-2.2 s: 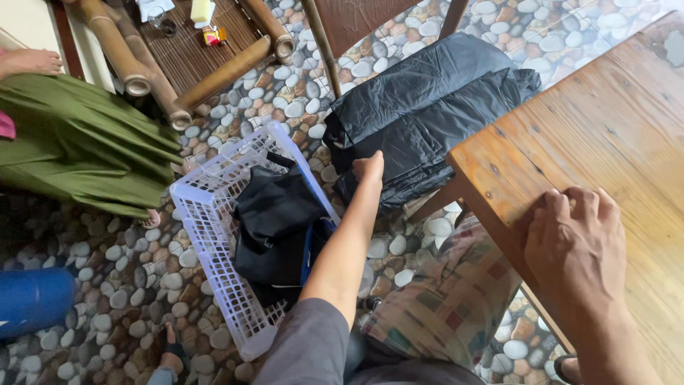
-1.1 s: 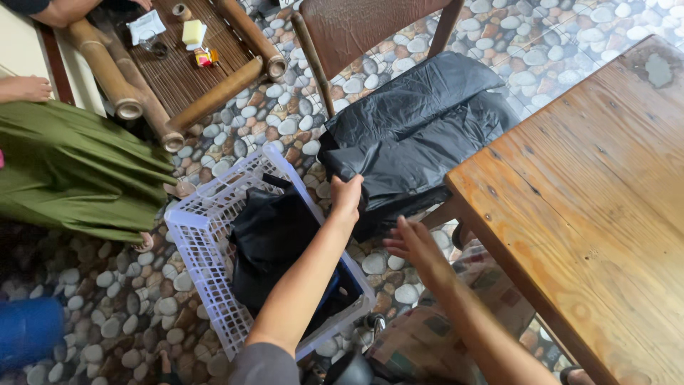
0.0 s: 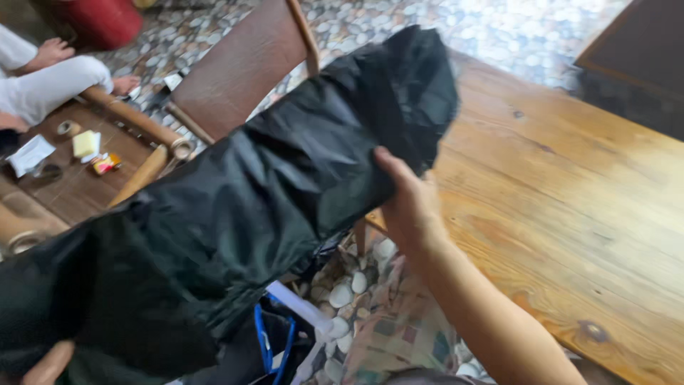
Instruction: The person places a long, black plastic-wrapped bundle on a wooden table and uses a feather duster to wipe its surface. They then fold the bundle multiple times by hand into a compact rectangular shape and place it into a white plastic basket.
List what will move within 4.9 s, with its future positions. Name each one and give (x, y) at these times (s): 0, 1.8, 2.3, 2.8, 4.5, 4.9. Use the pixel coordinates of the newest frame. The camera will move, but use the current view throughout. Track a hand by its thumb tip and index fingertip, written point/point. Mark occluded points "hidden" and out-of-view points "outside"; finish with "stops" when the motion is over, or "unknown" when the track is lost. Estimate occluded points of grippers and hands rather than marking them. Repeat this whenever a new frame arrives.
folded black raincoat: (235, 214) outside outside outside stops
left hand: (89, 310)/(26, 342) (598, 110)/(583, 93) (521, 189)/(511, 155) (495, 166)/(476, 136) (513, 190)/(498, 145) (502, 204)/(516, 175)
right hand: (380, 170)/(379, 149) outside unknown

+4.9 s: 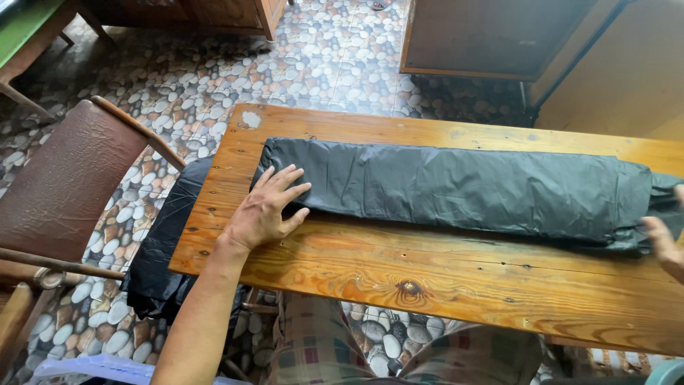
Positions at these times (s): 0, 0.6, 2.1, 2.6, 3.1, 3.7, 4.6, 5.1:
left hand: (307, 211)/(308, 185) (293, 206)/(312, 183) (297, 130)/(286, 136) (297, 132)/(278, 142) (305, 139)/(281, 135) (298, 131)/(288, 115) (317, 158)/(305, 137) (295, 160)/(284, 143)
right hand: (650, 222)/(676, 193) (561, 236)/(549, 186) unknown

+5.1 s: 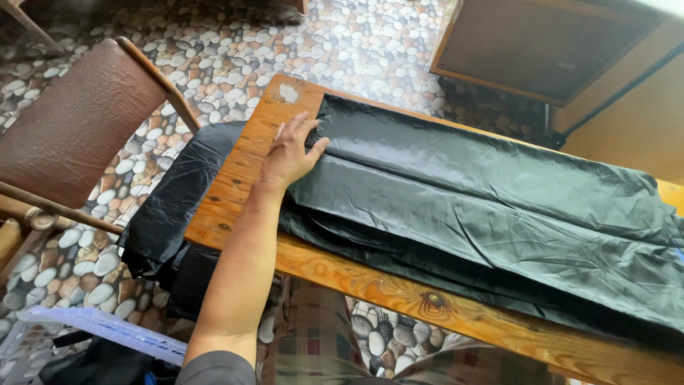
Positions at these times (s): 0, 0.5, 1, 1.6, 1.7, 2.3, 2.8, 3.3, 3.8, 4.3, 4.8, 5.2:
folded black raincoat: (486, 212) (486, 212) (486, 212) (486, 212) (486, 212) (486, 212) (495, 211) (499, 216) (498, 213) stops
feather duster with orange handle: hidden (634, 208) (497, 188) outside (593, 242) (414, 216) outside outside outside (683, 278) (497, 221) (675, 272)
left hand: (328, 142)/(318, 123) (323, 137)/(319, 125) (319, 133)/(311, 114) (323, 140)/(308, 115) (323, 139)/(308, 115) (341, 148)/(345, 127) (399, 212)/(404, 208) (422, 122)/(407, 121) (395, 122)/(391, 106) (347, 132)/(337, 107) (335, 126)/(330, 106) (373, 159)/(376, 116)

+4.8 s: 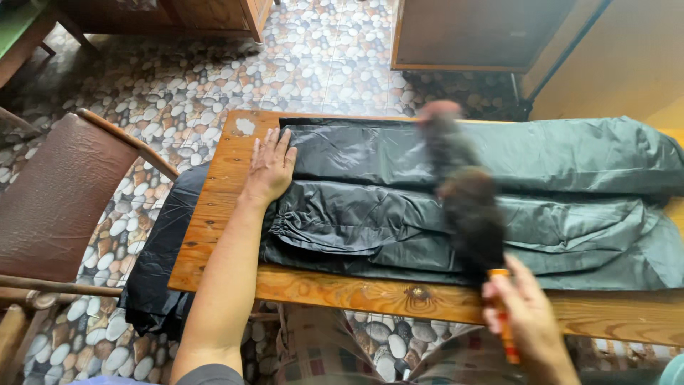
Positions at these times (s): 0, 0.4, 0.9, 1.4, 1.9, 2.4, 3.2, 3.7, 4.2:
feather duster with orange handle: (470, 209) (652, 224) (639, 197) (639, 195) (494, 241) (602, 253) (582, 260) (558, 282) (458, 280)
left hand: (296, 150)/(289, 131) (337, 175)/(331, 133) (388, 188)/(406, 165) (397, 163)/(400, 171) (421, 114)/(411, 125) (421, 115)/(414, 120) (419, 129)/(404, 134) (417, 139)/(403, 145) (383, 191)/(385, 166)
right hand: (501, 282)/(507, 255) (631, 273)/(641, 274) (597, 264)/(619, 257) (597, 263)/(612, 261) (596, 324)/(591, 288) (581, 338)/(603, 326) (568, 333)/(563, 345) (517, 363)/(513, 374) outside/(516, 361)

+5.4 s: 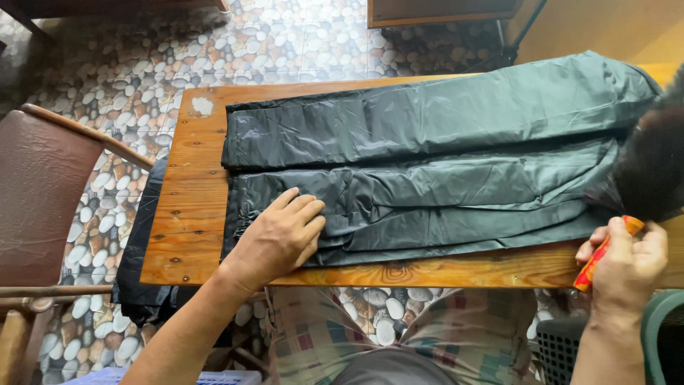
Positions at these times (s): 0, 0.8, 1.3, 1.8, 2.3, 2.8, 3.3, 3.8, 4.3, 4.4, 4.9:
feather duster with orange handle: (652, 166) (651, 165) (666, 203) (620, 148) (466, 161) (508, 160) (620, 166) (586, 154) (623, 173) (552, 170) (568, 167)
left hand: (315, 237)/(317, 227) (308, 230)/(303, 232) (289, 103)/(279, 108) (291, 132)/(266, 110) (267, 135)/(254, 115) (271, 134)/(255, 111) (348, 226)/(339, 216) (339, 119)/(328, 113) (329, 121)/(318, 100) (328, 121)/(325, 99) (367, 170)/(369, 139)
right hand: (618, 220)/(625, 221) (616, 224)/(626, 220) (648, 237)/(648, 241) (581, 238)/(588, 237) (468, 247)/(472, 225) (522, 246)/(524, 228) (592, 243)/(606, 229) (539, 261)/(556, 237) (555, 251)/(575, 230) (513, 262)/(527, 232) (551, 264)/(565, 237)

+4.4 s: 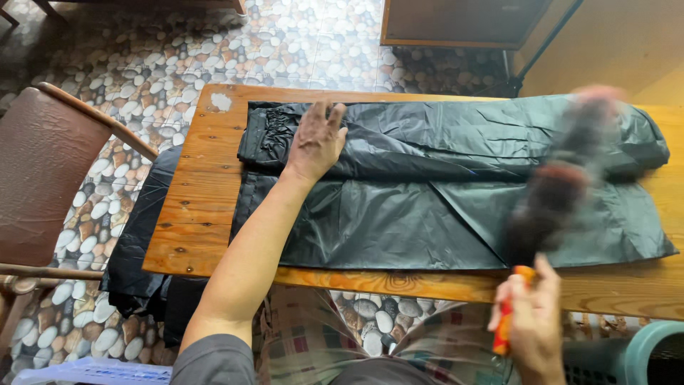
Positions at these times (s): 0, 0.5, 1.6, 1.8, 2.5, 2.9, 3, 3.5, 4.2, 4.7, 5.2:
folded black raincoat: (444, 182) (444, 182) (451, 180) (454, 181) (455, 182) (445, 184) (446, 187) (450, 212) (455, 205) (461, 167) (464, 163)
feather duster with orange handle: (556, 198) (571, 196) (493, 220) (424, 264) (404, 242) (638, 272) (648, 289) (568, 206) (583, 199) (596, 193) (659, 223)
left hand: (342, 130)/(342, 109) (376, 181)/(382, 151) (376, 151)/(375, 151) (389, 118)/(378, 121) (393, 112)/(384, 112) (381, 141)/(375, 144) (379, 154)/(377, 158) (375, 214)/(375, 166) (390, 247)/(382, 259) (389, 109)/(382, 91) (296, 126)/(273, 105)
right hand: (512, 283)/(527, 255) (549, 288)/(564, 263) (507, 344)/(516, 299) (490, 384)/(484, 335) (440, 347)/(433, 314) (611, 355)/(618, 352) (602, 341)/(619, 331) (562, 288)/(572, 270) (676, 325)/(633, 335) (552, 316)/(580, 281) (587, 284)/(612, 271)

